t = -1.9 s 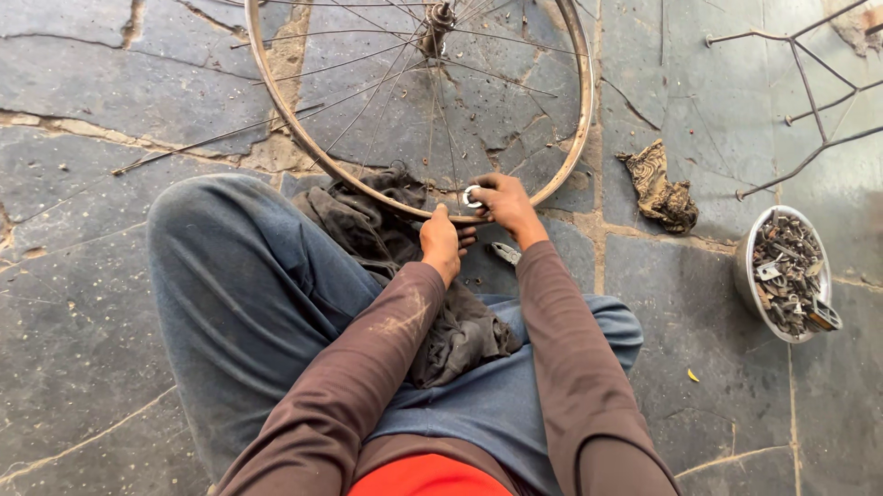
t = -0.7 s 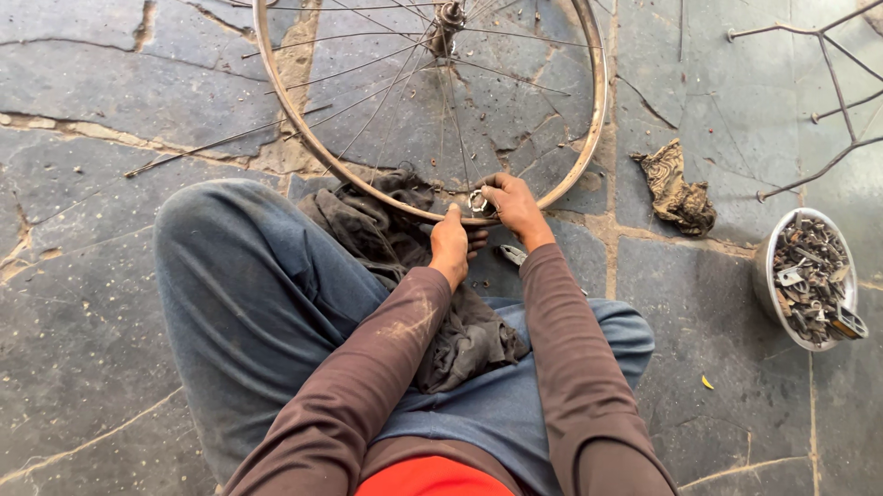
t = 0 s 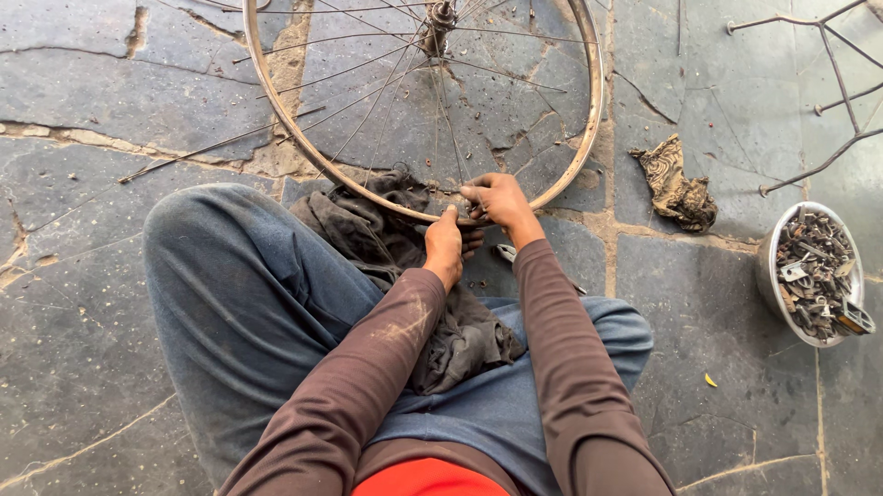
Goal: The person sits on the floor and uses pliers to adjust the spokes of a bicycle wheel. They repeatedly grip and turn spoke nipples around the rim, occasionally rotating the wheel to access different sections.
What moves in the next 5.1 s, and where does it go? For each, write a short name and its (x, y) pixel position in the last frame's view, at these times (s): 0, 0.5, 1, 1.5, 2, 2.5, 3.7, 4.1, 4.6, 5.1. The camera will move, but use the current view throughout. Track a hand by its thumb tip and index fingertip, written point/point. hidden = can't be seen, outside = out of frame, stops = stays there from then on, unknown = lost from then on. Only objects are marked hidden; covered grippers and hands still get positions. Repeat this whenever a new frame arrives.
round metal spoke wrench: (473, 208) (469, 197) (466, 200) (464, 199) (457, 200) (459, 197) (430, 184) (431, 178) (432, 170) (458, 183)
left hand: (451, 203)/(473, 219) (432, 195)/(479, 219) (433, 192)/(480, 219) (446, 198)/(468, 212) (438, 196)/(465, 212) (447, 197)/(466, 210) (429, 188)/(450, 206) (430, 178)/(448, 197) (418, 168)/(441, 189) (418, 169)/(451, 195)
right hand: (466, 189)/(468, 190) (466, 201)/(478, 191) (465, 187)/(476, 194) (465, 192)/(457, 173) (455, 185)/(458, 176) (465, 183)/(457, 173) (418, 179)/(428, 170) (422, 166)/(435, 154) (426, 170)/(442, 163) (466, 172)/(460, 175)

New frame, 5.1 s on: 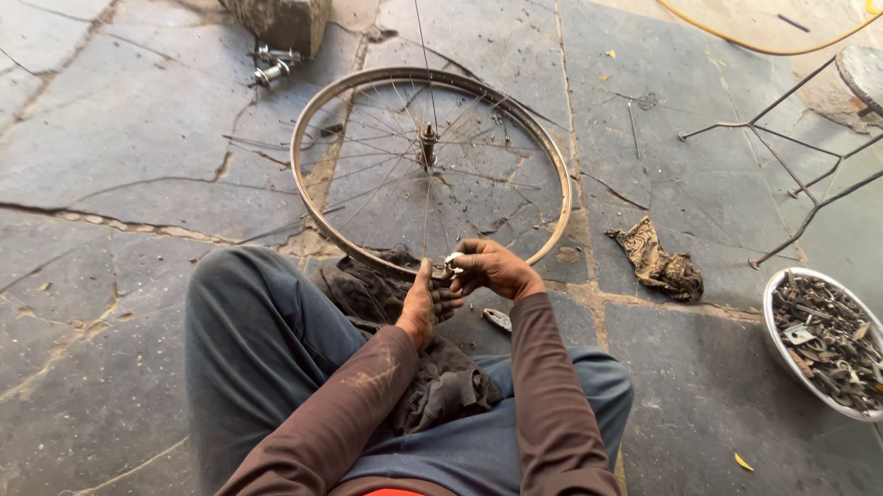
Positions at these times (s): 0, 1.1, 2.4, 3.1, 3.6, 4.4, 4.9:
round metal spoke wrench: (454, 263) (483, 254) (458, 269) (453, 275) (478, 263) (475, 272) (473, 278)
left hand: (424, 258)/(456, 281) (432, 268)/(457, 288) (451, 235)/(446, 240) (459, 244)/(458, 258) (434, 263)/(437, 260) (406, 235)/(397, 229) (426, 260)/(421, 234)
right hand: (460, 253)/(456, 257) (475, 251)/(486, 262) (452, 264)/(459, 277) (454, 275)/(452, 286) (475, 265)/(473, 274) (455, 281)/(463, 283) (464, 284)/(475, 273)

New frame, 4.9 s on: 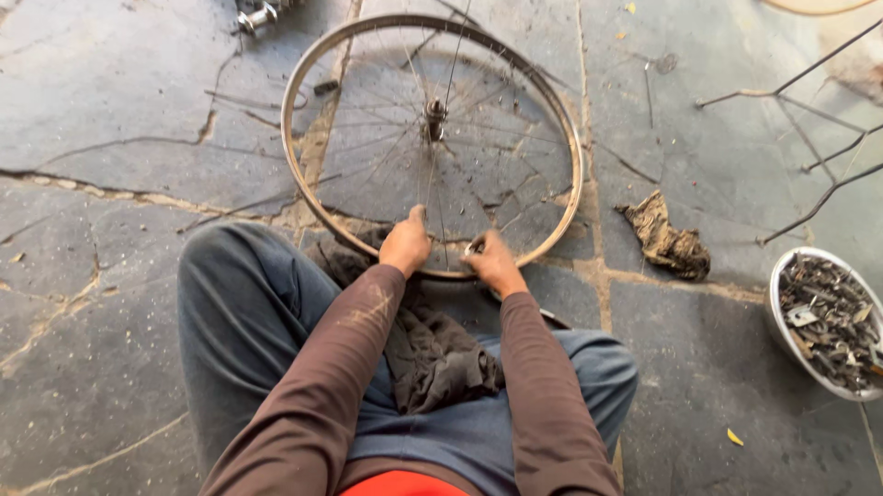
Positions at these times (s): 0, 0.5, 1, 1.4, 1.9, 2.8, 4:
round metal spoke wrench: (473, 249) (475, 251) (462, 260) (448, 266) (448, 271) hidden (448, 258)
metal pliers: (549, 317) (549, 317) (549, 317) (549, 317) (549, 317) (549, 317) (532, 287)
left hand: (426, 230)/(421, 203) (408, 225)/(402, 217) (446, 223)/(452, 219) (440, 222)/(443, 215) (438, 223)/(446, 221) (445, 229)/(445, 221) (435, 263)/(435, 258)
right hand: (464, 255)/(475, 244) (468, 261)/(467, 242) (459, 256)/(460, 246) (452, 258)/(445, 255) (447, 264)/(442, 262) (442, 262)/(447, 250) (526, 273)/(545, 277)

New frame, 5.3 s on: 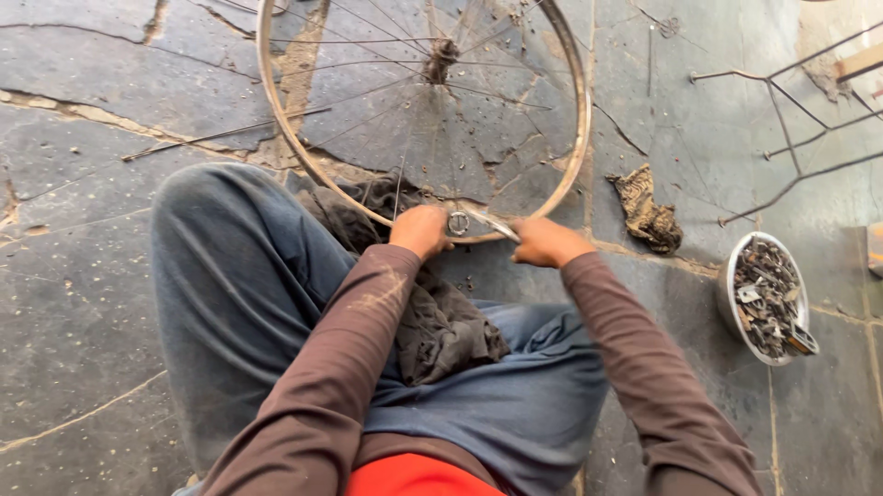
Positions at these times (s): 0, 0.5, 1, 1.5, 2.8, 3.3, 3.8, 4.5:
metal pliers: (502, 227) (502, 224) (509, 221) (517, 201) (572, 99) (569, 132) (541, 271) (565, 288)
left hand: (450, 242)/(442, 221) (448, 236)/(444, 219) (450, 235)/(445, 222) (458, 243)/(452, 230) (465, 242)/(456, 228) (466, 251)/(458, 229) (464, 248)/(452, 227) (456, 235)/(448, 187)
right hand: (505, 239)/(516, 213) (533, 251)/(531, 233) (531, 248)/(526, 222) (542, 235)/(546, 213) (564, 165)/(579, 150) (544, 190)/(556, 183) (543, 281)/(554, 264) (456, 223)/(474, 222)

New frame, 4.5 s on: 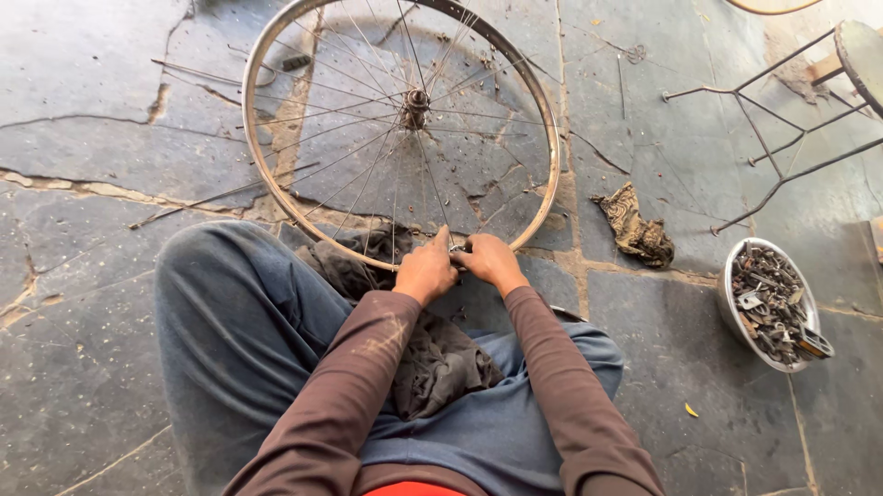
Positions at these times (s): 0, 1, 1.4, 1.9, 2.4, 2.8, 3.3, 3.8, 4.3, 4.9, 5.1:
bicycle wheel with spokes: (408, 117) (415, 115) (418, 116) (427, 113) stops
round metal spoke wrench: (457, 249) (416, 244) (418, 248) (431, 246) (443, 245) (432, 246) (429, 259) (430, 245) stops
left hand: (452, 268)/(440, 223) (403, 235)/(409, 236) (406, 244)/(410, 246) (399, 235)/(425, 238) (429, 240)/(432, 241) (426, 247)/(429, 246) (413, 251)/(421, 250) (426, 247)/(418, 248) (409, 238)/(411, 246) (424, 240)/(417, 245) (421, 241)/(414, 246)
right hand: (452, 256)/(470, 254) (426, 244)/(411, 221) (422, 252)/(408, 235) (429, 234)/(444, 230) (438, 226)/(434, 230) (443, 241)/(421, 234) (424, 245)/(434, 240) (437, 237)/(417, 217) (424, 241)/(417, 233) (441, 236)/(423, 226) (438, 235)/(418, 222)

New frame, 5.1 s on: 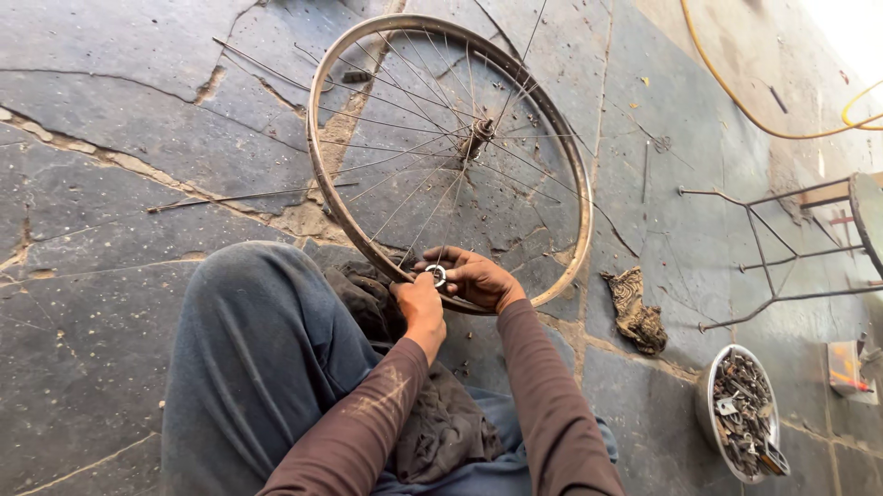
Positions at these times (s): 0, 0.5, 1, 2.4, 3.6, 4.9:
left hand: (426, 273)/(417, 275) (412, 267)/(420, 274) (422, 271)/(407, 271) (386, 263)/(407, 264) (393, 259)/(409, 270) (405, 263)/(415, 267)
right hand: (449, 274)/(430, 255) (424, 266)/(432, 264) (440, 278)/(423, 253) (408, 270)/(423, 265) (417, 269)/(428, 266) (438, 275)/(426, 263)

